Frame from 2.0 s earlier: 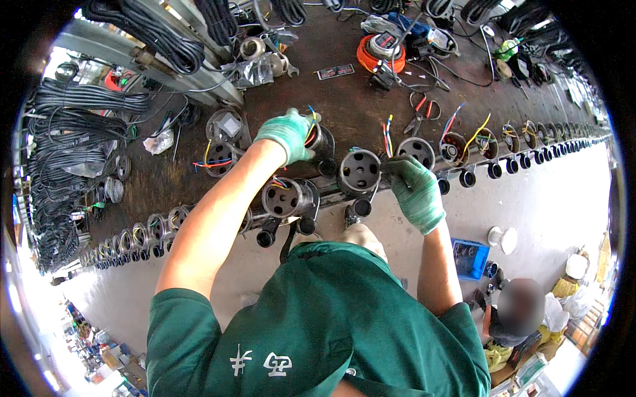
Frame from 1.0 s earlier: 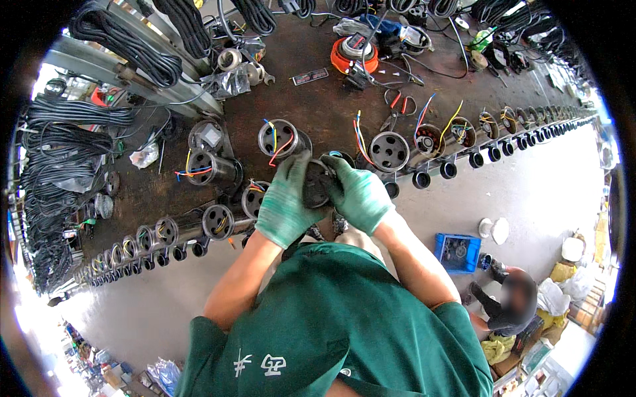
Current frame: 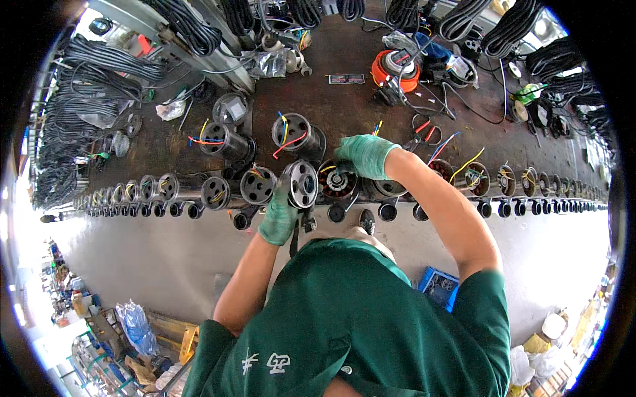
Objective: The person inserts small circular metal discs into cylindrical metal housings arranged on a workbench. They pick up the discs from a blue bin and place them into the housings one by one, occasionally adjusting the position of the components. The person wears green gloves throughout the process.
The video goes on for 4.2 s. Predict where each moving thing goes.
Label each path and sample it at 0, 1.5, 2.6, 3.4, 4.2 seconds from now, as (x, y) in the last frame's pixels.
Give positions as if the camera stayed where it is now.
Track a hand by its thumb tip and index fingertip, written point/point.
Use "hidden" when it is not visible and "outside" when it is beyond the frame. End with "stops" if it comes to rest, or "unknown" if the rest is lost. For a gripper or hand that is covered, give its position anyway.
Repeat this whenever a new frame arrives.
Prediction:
round metal disc with holes: (302, 184) (326, 175) (340, 169) (343, 168) (336, 171)
left hand: (279, 171)/(305, 168) (324, 165)/(318, 148) (343, 182)/(323, 142) (321, 173)/(320, 166) (321, 179)/(322, 168)
right hand: (346, 167)/(337, 160) (338, 160)/(335, 154) (366, 185)/(355, 175) (368, 183)/(356, 173) (362, 189)/(350, 178)

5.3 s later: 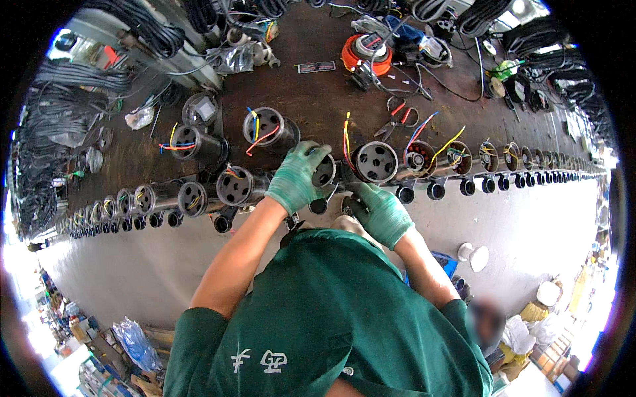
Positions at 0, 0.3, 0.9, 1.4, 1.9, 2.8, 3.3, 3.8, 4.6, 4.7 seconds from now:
round metal disc with holes: (377, 162) (377, 161) (338, 177) (301, 155) (324, 145) (336, 148) (347, 153) (373, 167) stops
left hand: (330, 185)/(328, 147) (325, 189)/(322, 138) (334, 204)/(337, 140) (278, 145)/(291, 122) (315, 138)/(315, 109) (334, 156)/(324, 112) (344, 165)/(338, 116) (341, 188)/(390, 139) (345, 170)/(389, 159) (345, 170)/(388, 163)
right hand: (354, 203)/(351, 187) (383, 183)/(388, 169) (354, 195)/(346, 174) (342, 147)/(341, 138) (348, 155)/(348, 149) (352, 157)/(350, 157) (349, 157)/(347, 153) (378, 188)/(377, 169) (386, 195)/(391, 179) (397, 199)/(400, 185)

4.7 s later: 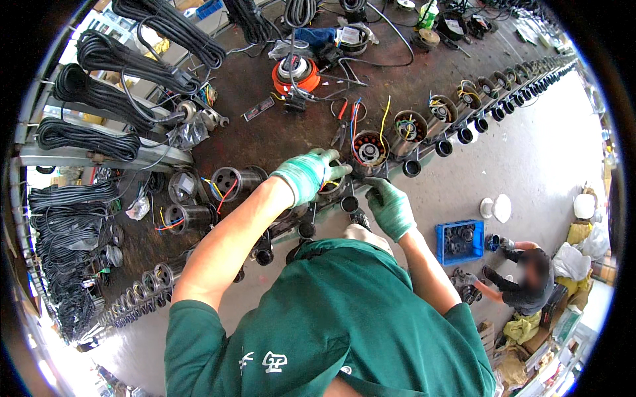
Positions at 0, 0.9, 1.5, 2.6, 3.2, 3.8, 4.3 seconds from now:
left hand: (311, 191)/(347, 167) (318, 203)/(339, 176) (311, 198)/(337, 159) (419, 247)/(422, 235) (440, 245)/(442, 242) (443, 236)/(443, 235) (443, 244)/(446, 245)
right hand: (369, 195)/(367, 182) (389, 190)/(386, 181) (415, 227)/(414, 223) (454, 270)/(454, 269) (444, 246)/(446, 241) (437, 264)/(438, 262) (439, 261)/(439, 261)

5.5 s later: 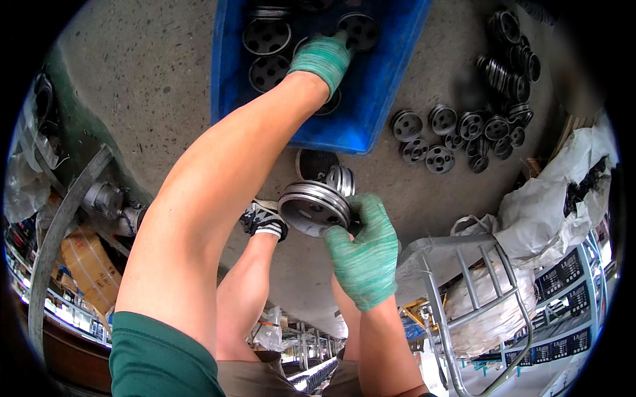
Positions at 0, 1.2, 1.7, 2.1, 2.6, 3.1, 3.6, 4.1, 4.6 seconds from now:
round metal disc with holes: (314, 208) (293, 349) hidden outside outside outside outside stops
round metal disc with holes: (340, 182) (309, 277) hidden outside outside outside outside outside outside
round metal disc with holes: hidden (169, 213) outside outside outside outside outside outside hidden
round metal disc with holes: hidden (206, 296) outside outside outside outside outside outside hidden
left hand: (350, 48)/(342, 39) (199, 270)/(182, 245) outside outside outside outside outside outside unknown
right hand: (338, 228)/(341, 207) (337, 337)/(332, 330) unknown

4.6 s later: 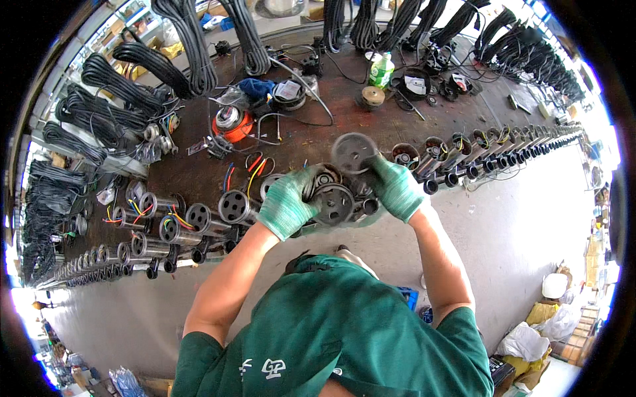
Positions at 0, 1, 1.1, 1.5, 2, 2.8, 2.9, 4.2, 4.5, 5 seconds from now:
round metal disc with holes: (354, 153) (410, 153) stops
round metal disc with holes: (333, 203) (353, 176) (366, 162) (368, 162) stops
round metal disc with holes: (309, 187) (332, 166) (332, 165) (327, 169) (367, 178) stops
left hand: (319, 202)/(323, 176) (334, 174)/(334, 162) (333, 173)/(333, 161) (326, 197)/(332, 180) (354, 240)/(363, 232) (367, 300)/(368, 298) (364, 303)/(365, 301) (376, 297)/(377, 296) (373, 299)/(373, 299) (376, 298)/(379, 300)
right hand: (371, 180)/(365, 161) (369, 199)/(362, 191) (377, 189)/(369, 178) (373, 189)/(369, 178) (371, 283)/(373, 277) (375, 308)/(375, 307) (373, 304)/(373, 303) (374, 313)/(382, 309) (378, 309)/(378, 310) (381, 314)/(384, 312)

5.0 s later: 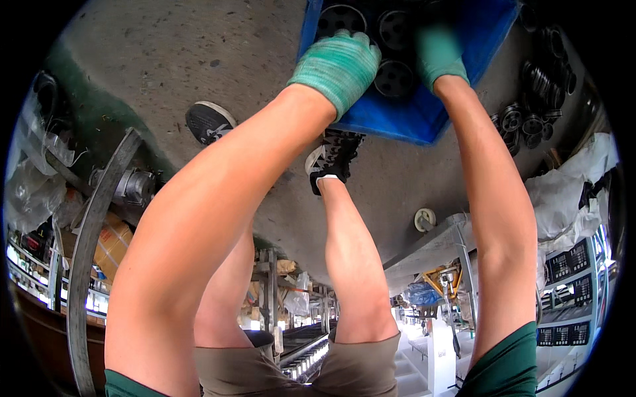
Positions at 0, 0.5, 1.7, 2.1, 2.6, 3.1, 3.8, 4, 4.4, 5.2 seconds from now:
round metal disc with holes: hidden hidden (448, 155) (450, 161) (512, 370) hidden hidden hidden hidden hidden
round metal disc with holes: hidden hidden (411, 204) (416, 214) (438, 389) hidden hidden hidden hidden hidden
round metal disc with holes: hidden hidden (399, 170) (395, 179) outside hidden hidden hidden hidden hidden
bunch of metal discs: hidden hidden (357, 47) (357, 50) (330, 295) outside outside outside hidden hidden
left hand: (353, 63)/(363, 51) (337, 63)/(348, 53) (363, 80)/(381, 74) (376, 65)/(359, 58) (298, 313)/(295, 273) outside outside outside unknown
right hand: (419, 37)/(416, 22) (398, 51)/(394, 36) (444, 176)/(436, 156) (447, 186)/(437, 168) outside/(472, 389) unknown

